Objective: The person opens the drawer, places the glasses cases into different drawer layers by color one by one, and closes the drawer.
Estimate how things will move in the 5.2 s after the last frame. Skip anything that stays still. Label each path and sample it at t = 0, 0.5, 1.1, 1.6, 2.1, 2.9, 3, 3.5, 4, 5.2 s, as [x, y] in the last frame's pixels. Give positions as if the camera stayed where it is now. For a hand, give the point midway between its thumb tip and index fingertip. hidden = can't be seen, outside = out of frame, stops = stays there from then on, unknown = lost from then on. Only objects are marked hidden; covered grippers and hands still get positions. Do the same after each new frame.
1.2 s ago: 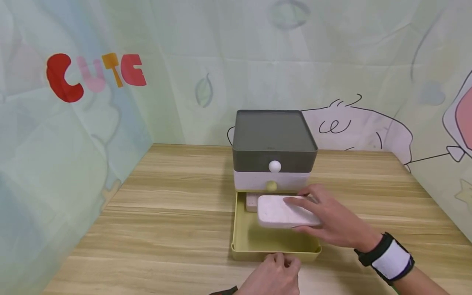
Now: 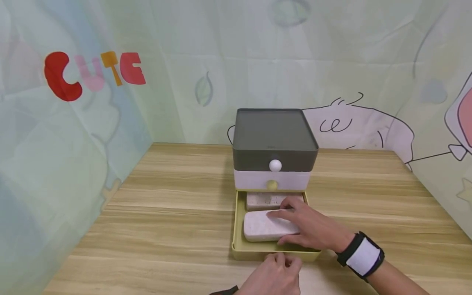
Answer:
yellow-green plastic drawer: [276, 234] [276, 234] [276, 233] [276, 232] [276, 232] [276, 230] [276, 229] [275, 225] [274, 221] [272, 215]
left hand: [283, 281] [285, 282] [284, 280] [280, 271] [278, 265] [276, 258] [275, 256] [275, 252] [270, 249] [268, 235]
right hand: [264, 228] [264, 230] [291, 174] [292, 153] stops

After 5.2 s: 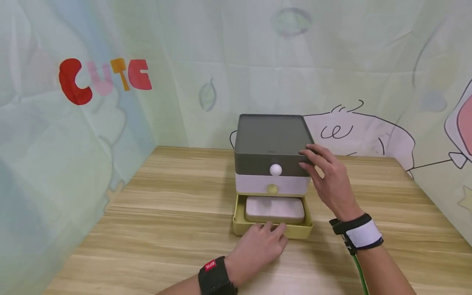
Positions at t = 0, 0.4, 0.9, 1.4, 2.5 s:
yellow-green plastic drawer: [272, 218] [272, 217] [272, 215] [271, 212] [271, 204]
left hand: [268, 238] [267, 234] [267, 229] [266, 224] [262, 213]

